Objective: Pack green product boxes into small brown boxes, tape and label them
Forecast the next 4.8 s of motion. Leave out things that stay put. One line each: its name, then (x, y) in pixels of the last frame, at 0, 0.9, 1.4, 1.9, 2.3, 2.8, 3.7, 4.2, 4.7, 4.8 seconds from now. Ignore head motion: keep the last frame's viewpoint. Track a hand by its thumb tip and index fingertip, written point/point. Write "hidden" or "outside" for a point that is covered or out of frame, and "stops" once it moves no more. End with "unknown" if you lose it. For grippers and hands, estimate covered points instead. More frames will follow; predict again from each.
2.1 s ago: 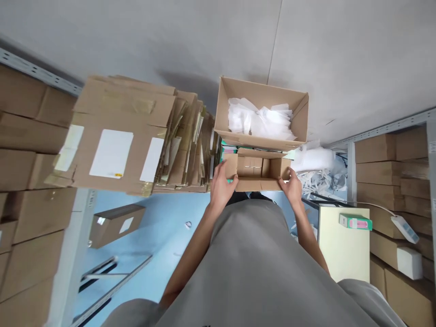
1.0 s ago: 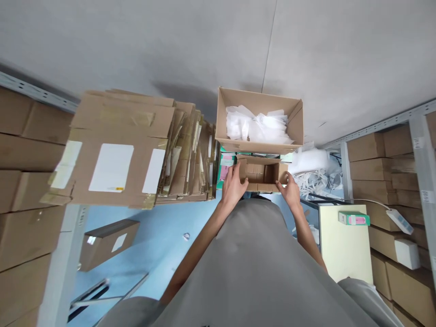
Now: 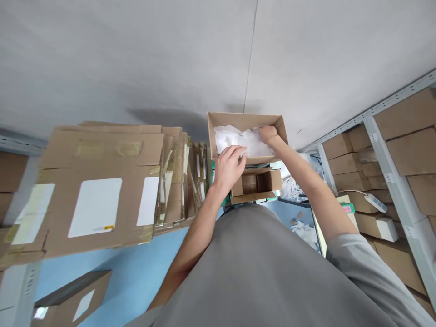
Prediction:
small white foam piece: hidden hidden hidden hidden (258, 126) (264, 180) (254, 181) stops
left hand: (244, 154)/(249, 150) (259, 184)/(262, 179) (256, 167)/(259, 165) (242, 147)/(247, 143) (249, 148)/(248, 136) (254, 184)/(252, 181) (242, 185)/(241, 177) (245, 179)/(244, 173) (246, 188)/(245, 177) (246, 188)/(245, 177)

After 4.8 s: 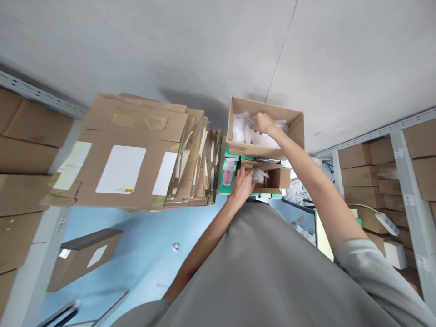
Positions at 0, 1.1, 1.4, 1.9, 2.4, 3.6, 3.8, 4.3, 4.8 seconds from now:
small brown cardboard box: (264, 178) (265, 179) (264, 178) (262, 176) (263, 183) (363, 269) (364, 265) (357, 259) (360, 262)
green and pink product box: (358, 222) (358, 222) (358, 222) (358, 222) (358, 222) (358, 222) (358, 222) (358, 222) (366, 239)
white foam sheet: (247, 123) (263, 107) (274, 171) (255, 176) (255, 184) (341, 252) (344, 249) (340, 245) (340, 245)
left hand: (253, 181)/(254, 170) (254, 186)/(244, 166) (251, 183)/(244, 165) (239, 179)/(238, 172) (239, 179)/(236, 178) (345, 238)/(345, 238) (350, 237)/(349, 238) (345, 225)/(345, 225) unknown
right hand: (253, 128)/(251, 126) (269, 122)/(266, 121) (281, 178)/(280, 178) (278, 181)/(278, 179) (285, 195)/(289, 191) (360, 294)/(354, 289) (358, 287)/(353, 284) (355, 287)/(350, 286) (366, 292)/(361, 288)

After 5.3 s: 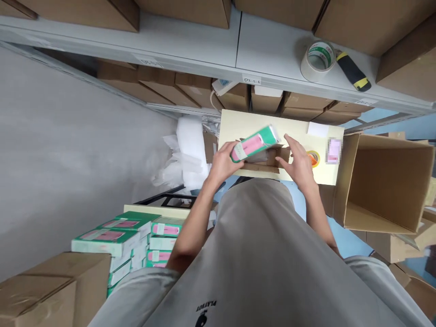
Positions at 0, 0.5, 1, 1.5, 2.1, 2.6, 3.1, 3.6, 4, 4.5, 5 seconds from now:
small brown cardboard box: (260, 159) (260, 159) (260, 159) (264, 155) (263, 163) (212, 209) (132, 298) (118, 307) (124, 303) (121, 307) (113, 318)
green and pink product box: (255, 144) (262, 157) (263, 153) (263, 154) (262, 161) (209, 209) (130, 305) (112, 316) outside stops
small white foam piece: hidden hidden hidden hidden hidden hidden hidden hidden hidden (18, 305) outside
left hand: (239, 161)/(240, 144) (243, 163)/(252, 149) (248, 158)/(254, 148) (236, 152)/(234, 149) (233, 164)/(234, 166) (186, 222)/(187, 223) (122, 321)/(126, 320) (122, 325)/(124, 324) (112, 325)/(104, 325) outside outside
right hand: (279, 157)/(280, 136) (273, 164)/(272, 151) (274, 160)/(273, 150) (288, 160)/(291, 161) (289, 165)/(287, 166) (249, 190)/(251, 187) (151, 258)/(161, 249) (122, 278)/(133, 268) outside (12, 315)/(7, 300) outside/(80, 324)

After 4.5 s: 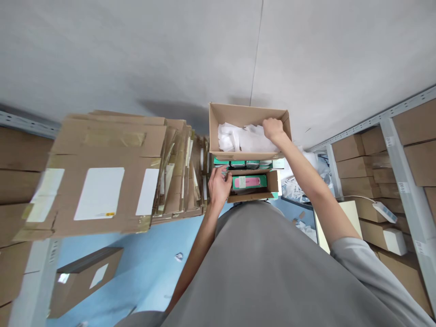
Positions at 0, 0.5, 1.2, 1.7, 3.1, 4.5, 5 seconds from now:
small white foam piece: (270, 136) (267, 166) (258, 186) (258, 186) (258, 186) hidden hidden
bunch of white foam strips: hidden hidden (252, 138) (250, 129) (247, 122) (257, 180) (251, 181)
left hand: (228, 173)/(228, 168) (232, 159)/(230, 150) (237, 155)/(241, 154) (236, 158)/(240, 155) (227, 130)/(229, 129) (243, 187)/(247, 182) (238, 186)/(241, 181)
right hand: (261, 131)/(265, 126) (270, 175)/(269, 176) (260, 141)/(260, 134) (265, 136)/(267, 135) (287, 139)/(282, 139) (268, 181)/(266, 174) (263, 184)/(260, 175)

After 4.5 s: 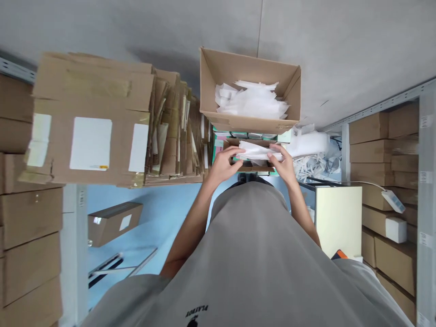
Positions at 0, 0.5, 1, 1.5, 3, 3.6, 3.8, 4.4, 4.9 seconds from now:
small brown cardboard box: (252, 157) (252, 157) (251, 157) (257, 165) (349, 235) (346, 232) stops
bunch of white foam strips: (257, 152) (251, 154) (251, 157) (257, 166) (346, 233) hidden hidden hidden hidden
left hand: (241, 157)/(246, 153) (237, 156)/(241, 152) (228, 158)/(222, 151) (228, 161)/(227, 163) (341, 225)/(342, 221) (343, 218)/(348, 218) (342, 216)/(340, 216) (342, 213)/(340, 215) (343, 234)/(350, 226)
right hand: (268, 152)/(268, 146) (264, 158)/(262, 148) (279, 157)/(282, 155) (285, 176)/(284, 178) (343, 247)/(342, 245) (343, 242)/(350, 241) (344, 243)/(342, 240) (344, 246)/(342, 241) (345, 235)/(350, 235)

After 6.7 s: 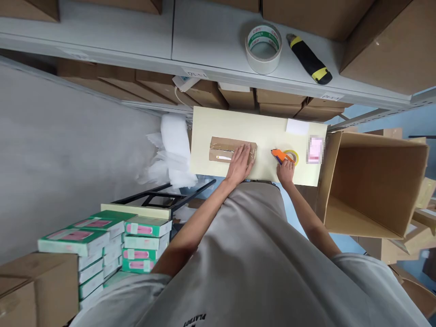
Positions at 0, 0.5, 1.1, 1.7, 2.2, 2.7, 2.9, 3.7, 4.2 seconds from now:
orange and blue tape dispenser: (285, 157) (272, 156) (248, 162) (231, 167) (220, 163) (217, 155) (218, 155) (226, 157) (248, 158)
left hand: (253, 160)/(251, 144) (248, 154)/(245, 142) (211, 167)/(217, 163) (184, 167)/(193, 168) (188, 152)/(191, 154) (204, 151)/(206, 152) (211, 152)/(211, 153) (218, 150)/(215, 153) (219, 149)/(214, 153)
right hand: (278, 163)/(281, 159) (268, 164)/(271, 160) (251, 173)/(247, 166) (236, 180)/(233, 171) (222, 170)/(237, 171) (212, 160)/(234, 161) (214, 161)/(234, 161) (222, 161)/(237, 161) (240, 164)/(252, 164)

